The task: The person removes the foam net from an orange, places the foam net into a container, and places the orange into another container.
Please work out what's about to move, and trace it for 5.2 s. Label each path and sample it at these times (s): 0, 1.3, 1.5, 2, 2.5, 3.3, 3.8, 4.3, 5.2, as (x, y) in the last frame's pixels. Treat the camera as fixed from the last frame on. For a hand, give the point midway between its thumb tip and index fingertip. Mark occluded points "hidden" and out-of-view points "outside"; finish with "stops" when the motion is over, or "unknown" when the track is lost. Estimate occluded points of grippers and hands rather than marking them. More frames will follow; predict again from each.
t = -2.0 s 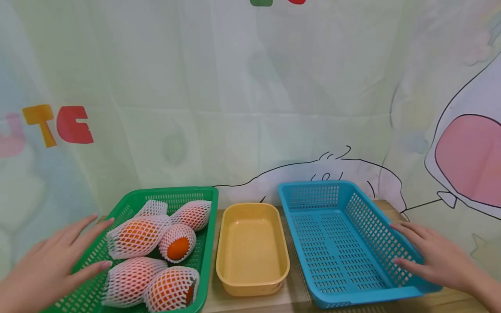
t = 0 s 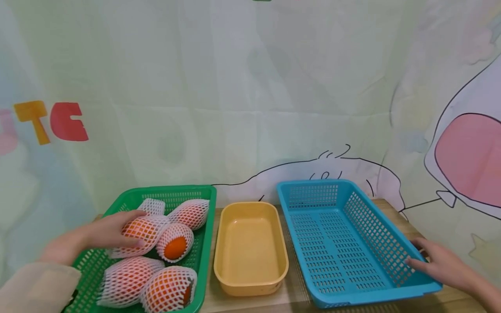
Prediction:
orange: (139, 233) (139, 234) (138, 233) (134, 229) (132, 224) (142, 218) (149, 212) (160, 215) (179, 226)
white foam net: (141, 234) (142, 234) (141, 233) (138, 230) (136, 226) (146, 219) (153, 213) (164, 215) (184, 225)
left hand: (140, 226) (141, 231) (140, 231) (136, 228) (134, 225) (144, 219) (151, 212) (162, 215) (181, 224)

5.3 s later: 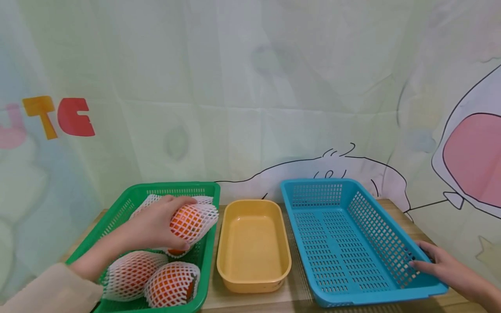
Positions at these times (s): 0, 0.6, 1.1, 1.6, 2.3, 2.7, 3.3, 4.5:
orange: (186, 223) (197, 228) (205, 229) (212, 229) (221, 230) (228, 228) (235, 226) (246, 224)
white foam net: (190, 222) (202, 227) (210, 228) (217, 229) (226, 229) (234, 227) (241, 225) (252, 223)
left hand: (187, 222) (199, 226) (206, 228) (213, 228) (221, 228) (227, 229) (234, 226) (244, 224)
right hand: (397, 252) (396, 252) (396, 251) (398, 237) (386, 218) (371, 206) (344, 201) (301, 199)

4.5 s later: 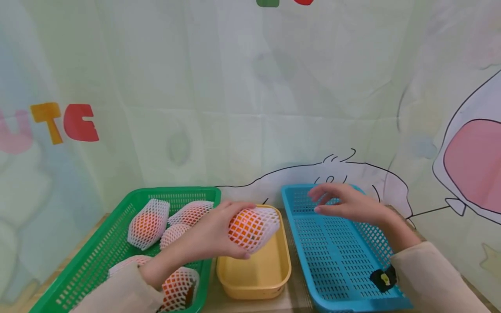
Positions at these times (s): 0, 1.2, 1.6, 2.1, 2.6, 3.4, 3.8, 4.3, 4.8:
orange: (246, 229) (253, 226) (256, 223) (256, 212) (260, 212) (267, 211) (274, 205) (286, 195) (303, 193)
white foam net: (252, 228) (260, 225) (263, 224) (263, 216) (265, 217) (266, 215) (268, 208) (264, 201) (259, 201)
left hand: (244, 228) (252, 225) (253, 221) (252, 207) (253, 205) (255, 205) (252, 200) (237, 193) (234, 191)
right hand: (301, 204) (274, 212) (266, 212) (261, 207) (256, 209) (261, 208) (265, 201) (278, 193) (292, 189)

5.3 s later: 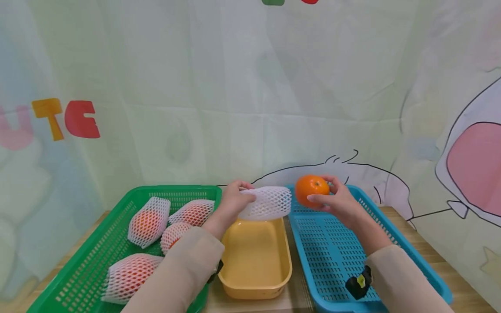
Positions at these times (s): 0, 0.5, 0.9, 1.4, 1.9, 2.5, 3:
orange: (312, 191) (313, 208) (313, 222) (313, 228) (318, 231) stops
white foam net: (265, 203) (265, 214) (260, 231) (258, 236) (251, 245) stops
left hand: (244, 194) (243, 205) (244, 215) (250, 211) (251, 197) (224, 192) (208, 198)
right hand: (303, 186) (303, 203) (301, 218) (302, 223) (303, 222) (307, 218) (316, 203)

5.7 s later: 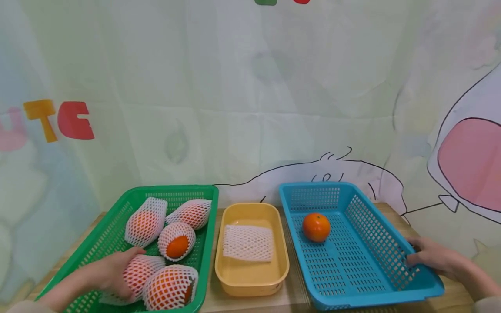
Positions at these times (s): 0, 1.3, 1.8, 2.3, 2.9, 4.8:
reddish fruit in white foam net: (136, 276) (131, 266) (128, 251) (133, 240) (137, 228) (158, 211)
left hand: (135, 270) (127, 261) (123, 245) (129, 234) (133, 223) (155, 209)

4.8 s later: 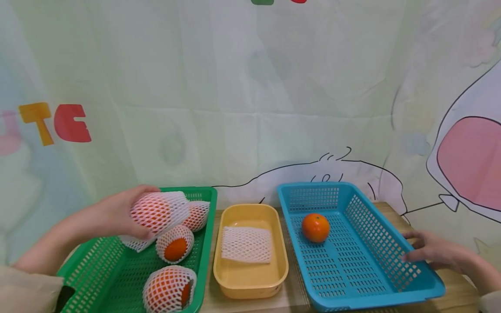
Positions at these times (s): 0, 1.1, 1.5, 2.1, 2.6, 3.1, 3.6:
reddish fruit in white foam net: (155, 213) (166, 210) (173, 207) (184, 208) (191, 209) (198, 209) (208, 208)
left hand: (152, 211) (162, 207) (169, 205) (178, 205) (185, 206) (190, 205) (201, 207)
right hand: (390, 244) (387, 220) (380, 213) (363, 209) (351, 204) (340, 200) (329, 198)

